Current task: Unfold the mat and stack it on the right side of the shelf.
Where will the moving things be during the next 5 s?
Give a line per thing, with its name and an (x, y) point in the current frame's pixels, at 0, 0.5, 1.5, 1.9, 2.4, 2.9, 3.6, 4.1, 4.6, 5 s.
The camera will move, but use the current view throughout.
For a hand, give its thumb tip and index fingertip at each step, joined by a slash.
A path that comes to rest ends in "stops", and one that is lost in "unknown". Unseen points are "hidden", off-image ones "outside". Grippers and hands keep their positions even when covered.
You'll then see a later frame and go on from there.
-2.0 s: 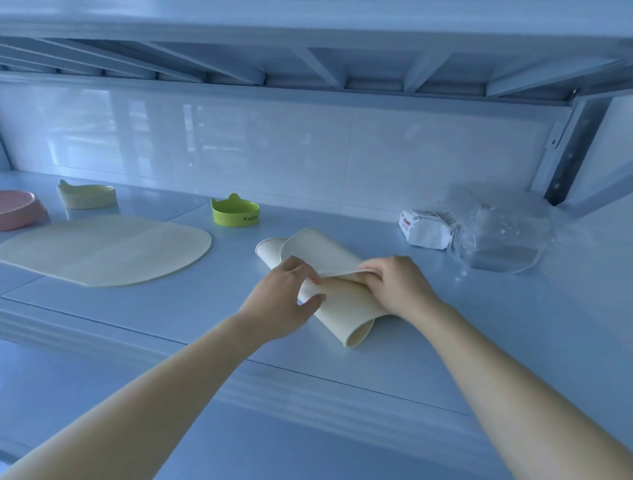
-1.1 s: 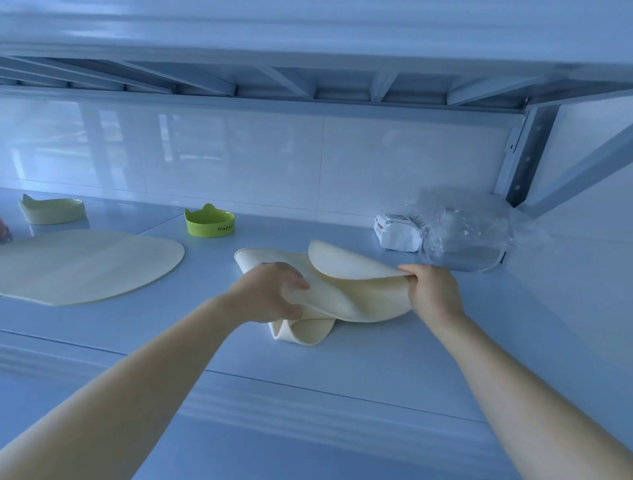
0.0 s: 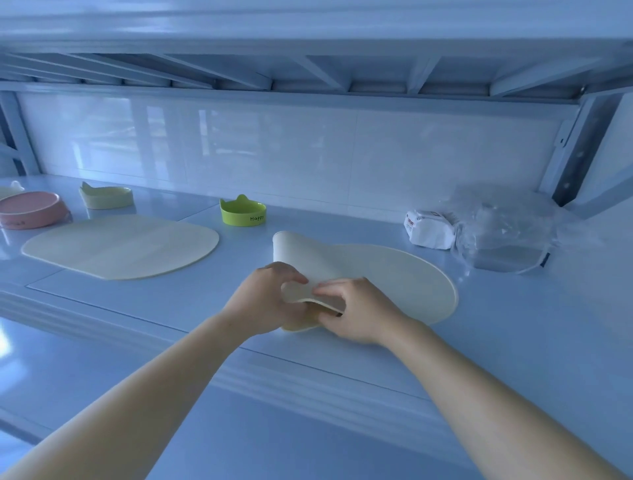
large cream oval mat: (361, 277) (343, 262) (341, 272) (330, 274) (317, 294) stops
small cream oval mat: (121, 245) (121, 245) (121, 245) (121, 245) (121, 245) (118, 235) (115, 234) (113, 238) (186, 236) (288, 255)
left hand: (315, 306)/(307, 279) (320, 309)/(309, 258) (192, 238)/(226, 245) (172, 271)/(216, 269) (140, 279)/(158, 260) (109, 243)/(109, 249) (84, 226)/(95, 229) (77, 251)/(108, 246) (152, 243)/(181, 230) (267, 270)/(297, 257)
right hand: (316, 309)/(311, 299) (368, 245)/(352, 231) (309, 301)/(301, 280) (221, 306)/(248, 283) (170, 280)/(183, 274) (135, 259)/(138, 243) (137, 243)/(146, 236) (163, 235)/(148, 234) (257, 232)/(239, 227) (370, 268)/(353, 259)

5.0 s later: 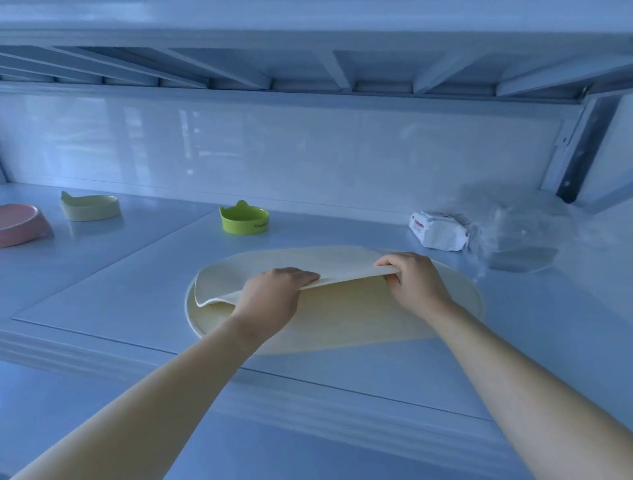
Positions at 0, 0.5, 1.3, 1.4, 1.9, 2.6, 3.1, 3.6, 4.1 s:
large cream oval mat: (336, 317) (336, 317) (336, 317) (336, 317) (336, 317) (336, 317) (337, 330) (304, 275) (278, 293)
small cream oval mat: (312, 267) (362, 282) (378, 290) (378, 290) (378, 290) (378, 290) (378, 290) (270, 318) hidden
left hand: (291, 284)/(321, 268) (357, 311)/(351, 302) (368, 323)/(346, 323) (361, 316)/(350, 317) (375, 305)/(379, 295) (385, 305)/(388, 298) (365, 292)/(363, 264) (267, 278)/(285, 274) (198, 308)/(221, 300)
right hand: (396, 276)/(377, 268) (416, 311)/(402, 301) (387, 323)/(389, 316) (392, 311)/(390, 309) (422, 295)/(422, 295) (432, 301)/(464, 279) (426, 275)/(421, 238) (300, 317)/(297, 276) (310, 292)/(298, 281)

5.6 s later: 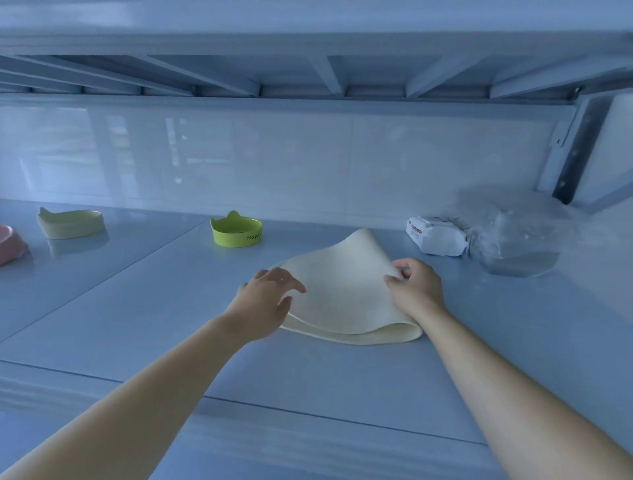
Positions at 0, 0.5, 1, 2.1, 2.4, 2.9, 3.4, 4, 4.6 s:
large cream oval mat: (341, 289) (334, 283) (335, 279) (372, 238) (390, 227) (379, 244) (385, 238) (364, 242) (357, 244)
left hand: (290, 296)/(308, 288) (331, 329)/(351, 310) (298, 296)/(326, 287) (324, 214)/(358, 208) (329, 228)/(367, 216) (348, 255)/(374, 244) (345, 224)/(368, 225) (365, 272)/(370, 248) (369, 270)/(357, 251)
right hand: (389, 275)/(392, 264) (365, 336)/(360, 305) (366, 335)/(353, 298) (428, 242)/(409, 225) (434, 247)/(417, 224) (421, 267)/(405, 265) (419, 261)/(403, 250) (378, 264)/(384, 245) (381, 247)/(382, 241)

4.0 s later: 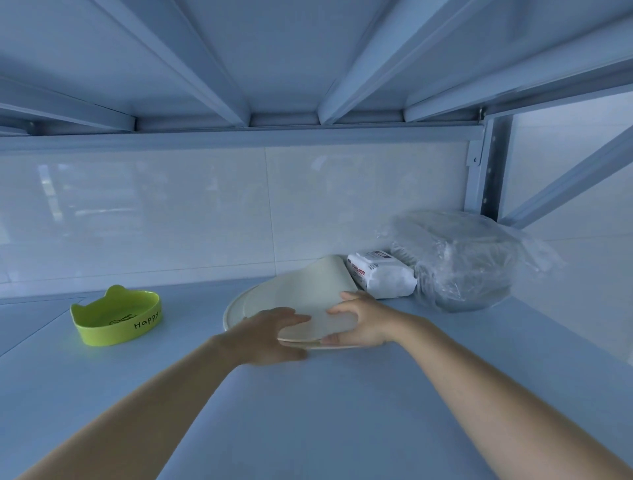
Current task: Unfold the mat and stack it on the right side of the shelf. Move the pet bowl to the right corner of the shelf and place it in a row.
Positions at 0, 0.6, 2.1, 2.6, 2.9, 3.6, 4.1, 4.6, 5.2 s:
left hand: (307, 353)/(309, 313) (312, 351)/(294, 319) (300, 327)/(310, 325) (308, 360)/(304, 335) (297, 424)/(282, 382) outside outside outside outside
right hand: (323, 339)/(326, 305) (323, 315)/(322, 303) (320, 341)/(318, 325) (342, 357)/(338, 348) (326, 393)/(320, 384) outside outside outside outside

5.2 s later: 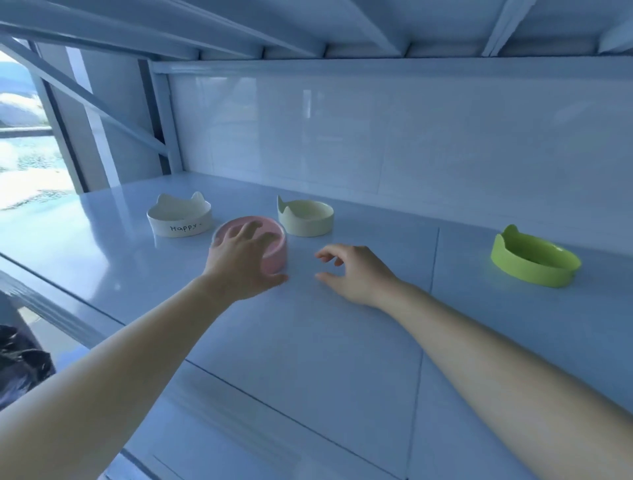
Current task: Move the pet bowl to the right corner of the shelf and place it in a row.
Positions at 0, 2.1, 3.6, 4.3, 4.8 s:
pink cat-ear pet bowl: (252, 244) (391, 249) (545, 277) outside hidden
lime green cat-ear pet bowl: (534, 259) (534, 259) (584, 287) outside outside
left hand: (285, 275)/(279, 235) (367, 241)/(380, 240) (519, 299)/(537, 288) outside outside
right hand: (317, 273)/(316, 255) (406, 268)/(407, 269) (629, 319)/(623, 307) outside unknown

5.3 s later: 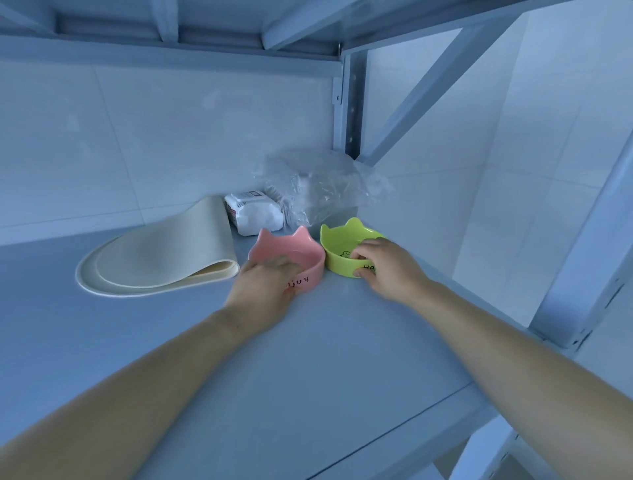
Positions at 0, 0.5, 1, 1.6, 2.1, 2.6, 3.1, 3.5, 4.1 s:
pink cat-ear pet bowl: (287, 260) (292, 257) (276, 262) (151, 312) hidden hidden hidden hidden hidden
lime green cat-ear pet bowl: (351, 249) (351, 246) (361, 241) (361, 241) hidden hidden hidden hidden hidden
left hand: (294, 281)/(303, 264) (296, 282)/(303, 266) (276, 283)/(277, 257) outside unknown
right hand: (357, 270)/(355, 262) (348, 265)/(348, 258) (287, 272)/(285, 249) outside unknown

